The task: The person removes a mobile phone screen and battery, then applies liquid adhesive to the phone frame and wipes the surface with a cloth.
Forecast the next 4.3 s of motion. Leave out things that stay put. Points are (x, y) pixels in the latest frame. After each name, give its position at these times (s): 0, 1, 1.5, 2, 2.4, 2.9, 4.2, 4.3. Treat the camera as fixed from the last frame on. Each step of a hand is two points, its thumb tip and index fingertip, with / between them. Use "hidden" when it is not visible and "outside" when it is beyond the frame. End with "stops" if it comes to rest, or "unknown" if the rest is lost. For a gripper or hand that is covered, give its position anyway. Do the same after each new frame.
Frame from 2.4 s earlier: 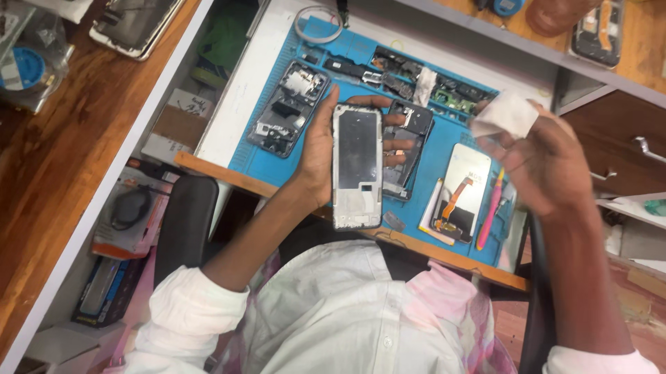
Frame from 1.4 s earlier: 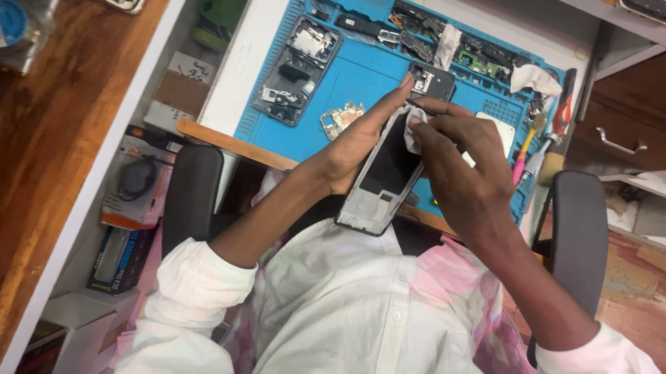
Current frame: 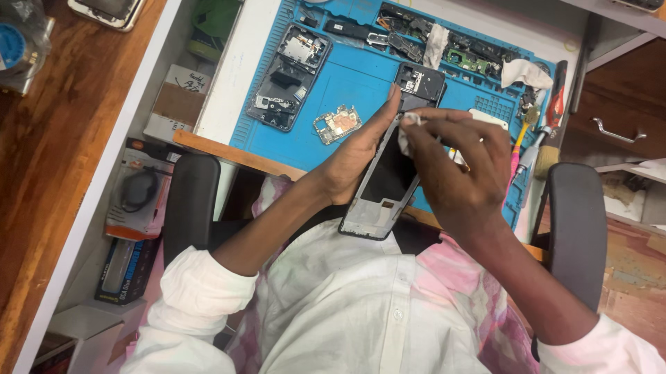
phone frame with black and silver plate: (385, 177) (379, 158) (382, 158) (368, 145) (349, 127) (335, 115) (361, 127) (371, 121)
white wiping cloth: (408, 132) (349, 190) (360, 172) (559, 71) (549, 65) (544, 62) stops
left hand: (382, 94)/(442, 115) (352, 63)/(441, 85) (359, 67)/(443, 90) (334, 49)/(415, 61) (305, 36)/(380, 42) (280, 30)/(352, 30) (301, 44)/(349, 23) (289, 41)/(329, 20)
right hand: (415, 141)/(406, 131) (371, 204)/(360, 194) (374, 191)/(367, 185) (562, 72)/(568, 61) (519, 91)/(523, 74) (398, 197)/(411, 190) (391, 183)/(424, 154) (398, 180)/(437, 152)

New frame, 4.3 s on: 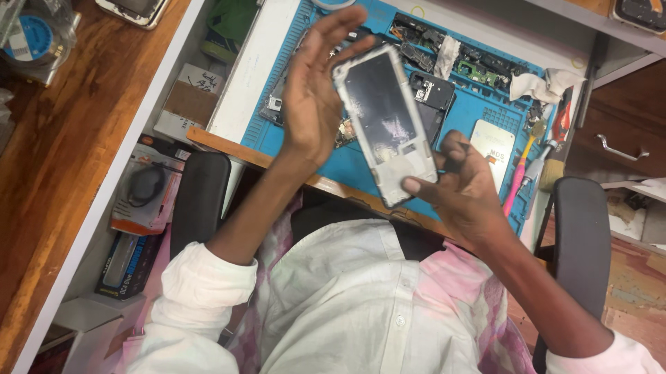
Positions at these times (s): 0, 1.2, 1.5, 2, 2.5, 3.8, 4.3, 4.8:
phone frame with black and silver plate: (385, 126) (453, 174) (429, 177) (435, 199) (437, 193) (431, 196) (427, 197) (419, 196)
left hand: (309, 43)/(349, 24) (472, 242)/(422, 104) (433, 222)/(416, 129) (440, 242)/(430, 134) (432, 239)/(416, 168) (422, 240)/(404, 180) (422, 241)/(401, 181) (415, 239)/(393, 180)
right hand: (410, 185)/(450, 158) (629, 155)/(606, 153) (461, 195)/(454, 177) (420, 192)/(425, 170) (395, 213)/(392, 191) (394, 222)/(388, 201) (391, 206)/(393, 186) (386, 216)/(383, 195)

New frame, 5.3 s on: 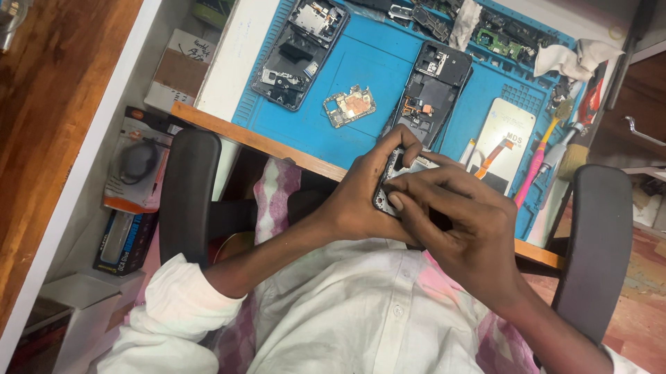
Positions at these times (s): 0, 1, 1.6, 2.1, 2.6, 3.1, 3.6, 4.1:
left hand: (425, 235)/(406, 168) (426, 235)/(407, 171) (418, 233)/(402, 166) (416, 228)/(403, 166) (414, 234)/(403, 167) (412, 233)/(401, 166) (412, 233)/(405, 165) (406, 238)/(402, 166)
right hand: (398, 200)/(398, 179) (397, 197)/(400, 179) (390, 212)/(386, 192) (391, 200)/(393, 179) (388, 210)/(385, 192) (388, 205)/(383, 187) (390, 197)/(390, 175) (387, 211)/(379, 192)

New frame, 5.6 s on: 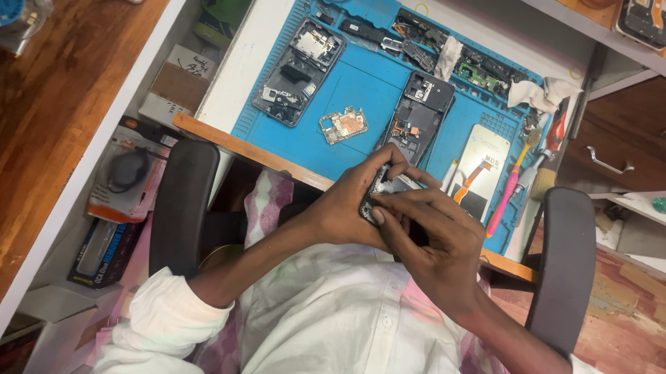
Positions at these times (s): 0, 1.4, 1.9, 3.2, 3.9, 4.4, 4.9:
left hand: (405, 249)/(393, 180) (405, 250)/(400, 183) (405, 250)/(406, 180) (409, 254)/(408, 179) (409, 254)/(405, 185) (408, 252)/(405, 181) (406, 251)/(405, 179)
right hand: (380, 212)/(382, 193) (379, 217)/(380, 198) (379, 223)/(374, 207) (385, 215)/(383, 198) (380, 228)/(375, 210) (380, 218)/(382, 200) (375, 223)/(373, 206)

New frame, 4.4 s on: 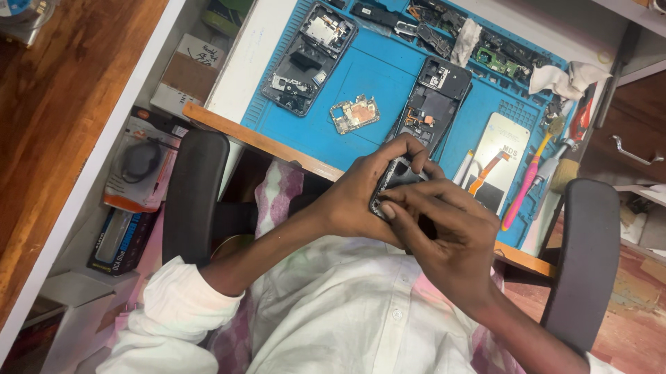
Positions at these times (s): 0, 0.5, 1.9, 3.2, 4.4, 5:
phone frame with black and silver plate: (414, 193) (413, 194) (411, 221) (405, 223) stops
left hand: (417, 245)/(414, 172) (415, 244)/(414, 170) (384, 152)/(425, 142) (396, 159)/(438, 161) (396, 170)/(433, 156) (396, 167)/(437, 148)
right hand: (388, 209)/(390, 191) (383, 215)/(382, 197) (429, 169)/(438, 145) (418, 175)/(423, 160) (419, 168)/(423, 155) (420, 167)/(427, 153)

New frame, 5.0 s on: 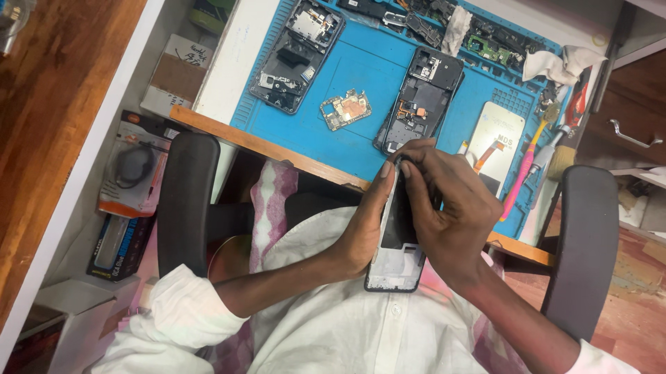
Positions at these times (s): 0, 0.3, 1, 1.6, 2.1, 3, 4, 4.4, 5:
left hand: (383, 165)/(425, 144) (382, 159)/(427, 142) (381, 160)/(420, 159) (379, 153)/(428, 172) (379, 157)/(421, 158) (377, 161)/(419, 153) (382, 160)/(416, 140) (382, 159)/(414, 142) (385, 159)/(423, 145)

